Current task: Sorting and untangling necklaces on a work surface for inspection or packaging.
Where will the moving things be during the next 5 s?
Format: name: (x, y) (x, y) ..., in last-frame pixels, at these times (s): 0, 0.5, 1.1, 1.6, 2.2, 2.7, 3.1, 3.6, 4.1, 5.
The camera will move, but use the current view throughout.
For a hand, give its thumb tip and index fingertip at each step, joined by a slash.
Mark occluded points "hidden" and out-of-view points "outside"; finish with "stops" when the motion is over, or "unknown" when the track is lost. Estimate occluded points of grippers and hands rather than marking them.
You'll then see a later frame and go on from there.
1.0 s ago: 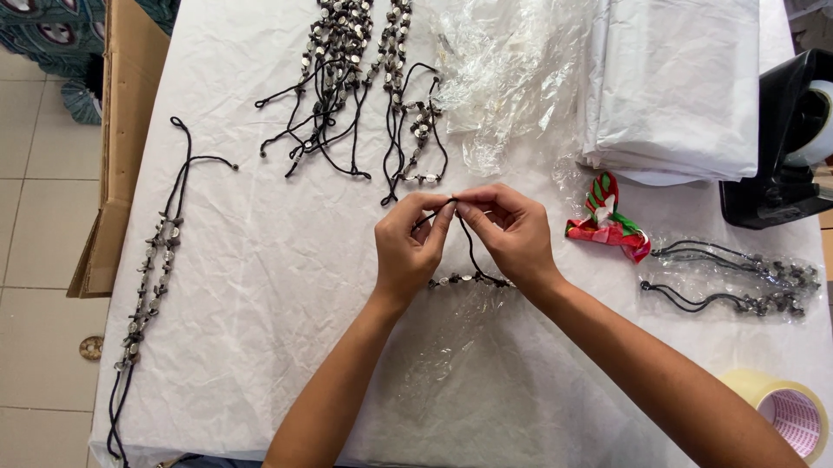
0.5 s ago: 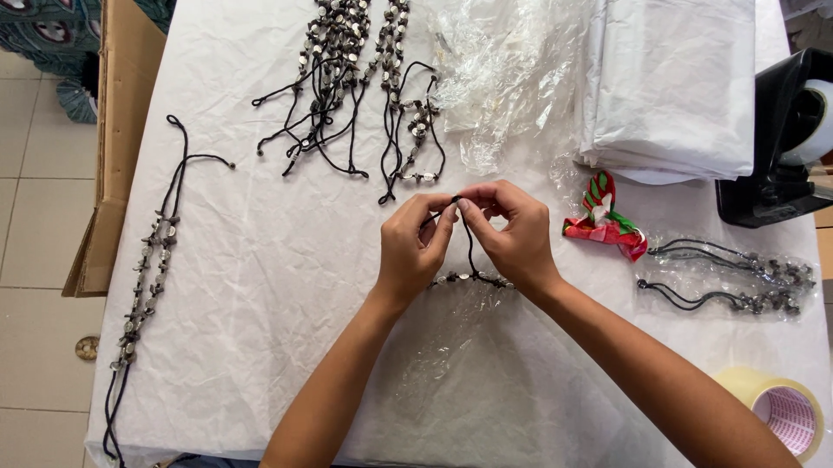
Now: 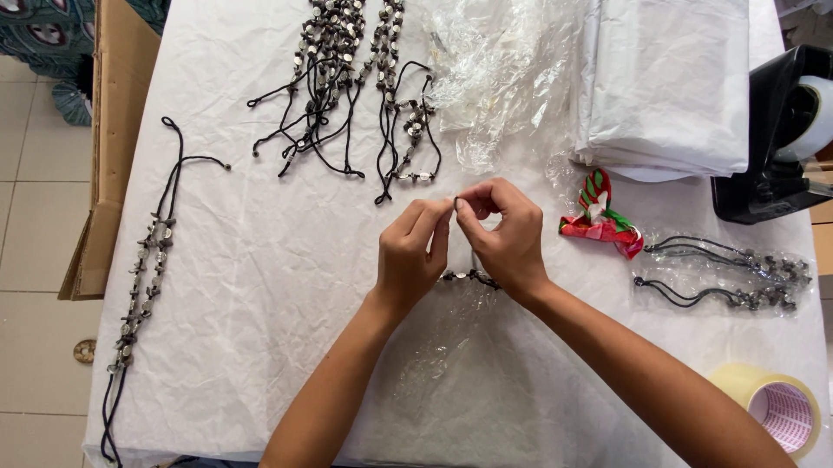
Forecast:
black cord necklace with silver beads: (471, 269) (477, 257) (474, 259) (494, 229) (509, 202) (514, 207) (517, 214) (496, 217) (504, 212) (516, 203)
left hand: (448, 211)/(461, 210) (452, 210)/(461, 206) (447, 204)/(444, 203) (489, 260)/(493, 239) (480, 252)/(496, 243) (479, 272)/(494, 247) (482, 283)/(504, 231) (476, 238)/(503, 240) (475, 248)/(507, 230) (480, 245)/(506, 236)
right hand: (460, 199)/(461, 197) (463, 194)/(459, 184) (466, 201)/(456, 189) (497, 166)/(485, 154) (617, 73)/(602, 61) (632, 74)/(617, 64) (615, 82)/(598, 71) (583, 96)/(566, 90) (600, 90)/(583, 80) (615, 91)/(600, 75)

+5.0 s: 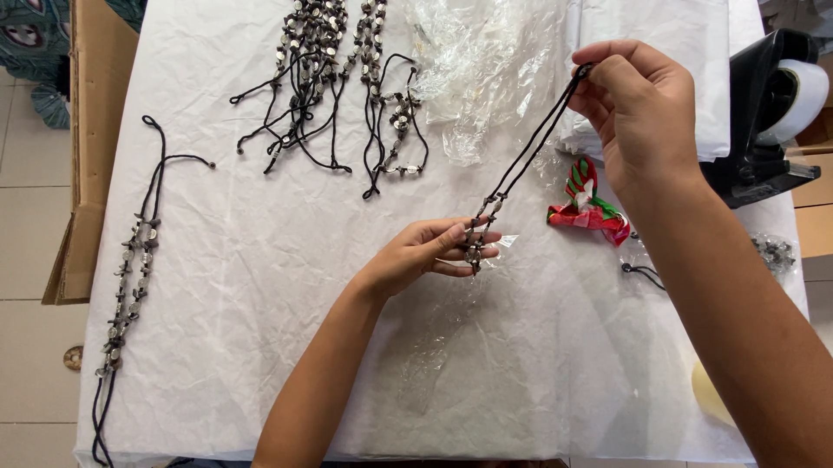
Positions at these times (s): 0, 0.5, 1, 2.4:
black cord necklace with silver beads: (500, 192) (504, 196) (510, 187) (529, 243)
left hand: (466, 235)/(492, 226) (472, 273)/(487, 228) (472, 268)/(496, 234) (463, 303)/(491, 283)
right hand: (594, 76)/(578, 61) (601, 73)/(586, 57) (612, 65)/(599, 48) (645, 145)/(618, 148)

